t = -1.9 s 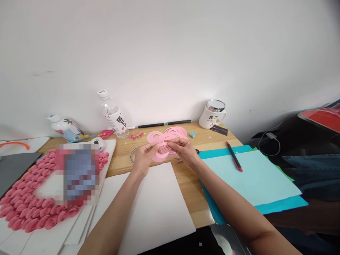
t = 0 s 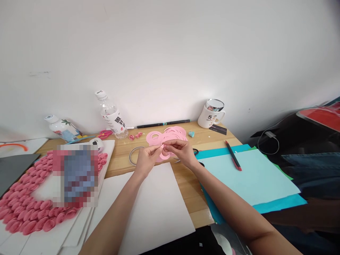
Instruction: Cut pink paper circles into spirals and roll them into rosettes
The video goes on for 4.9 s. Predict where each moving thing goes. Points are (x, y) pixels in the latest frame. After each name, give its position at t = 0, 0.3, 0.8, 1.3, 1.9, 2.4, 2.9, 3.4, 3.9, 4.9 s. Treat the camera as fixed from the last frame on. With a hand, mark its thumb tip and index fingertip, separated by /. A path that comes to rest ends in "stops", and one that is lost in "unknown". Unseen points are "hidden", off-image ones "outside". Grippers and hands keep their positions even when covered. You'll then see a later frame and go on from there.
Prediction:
left hand: (164, 148)/(168, 152) (166, 149)/(169, 156) (167, 149)/(168, 155) (168, 150)/(171, 154) (165, 149)/(167, 148) (166, 152)/(167, 149) (165, 148)/(165, 149) (166, 149)/(165, 151) (161, 145)/(158, 147) (166, 150)/(165, 151)
right hand: (167, 148)/(165, 144) (167, 150)/(169, 147) (164, 152)/(167, 150) (165, 150)/(167, 147) (168, 145)/(167, 143) (167, 148)/(168, 145) (166, 149)/(163, 145) (164, 153)/(167, 148) (161, 159)/(162, 146) (167, 147)/(169, 145)

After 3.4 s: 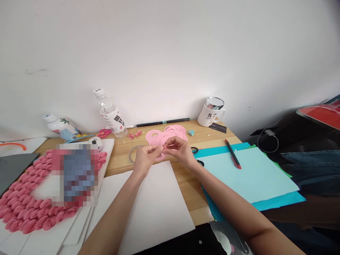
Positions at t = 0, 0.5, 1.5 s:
left hand: (165, 148)/(165, 150) (160, 144)/(158, 145) (165, 149)/(164, 150)
right hand: (164, 152)/(166, 147) (160, 157)/(161, 145) (166, 146)/(168, 144)

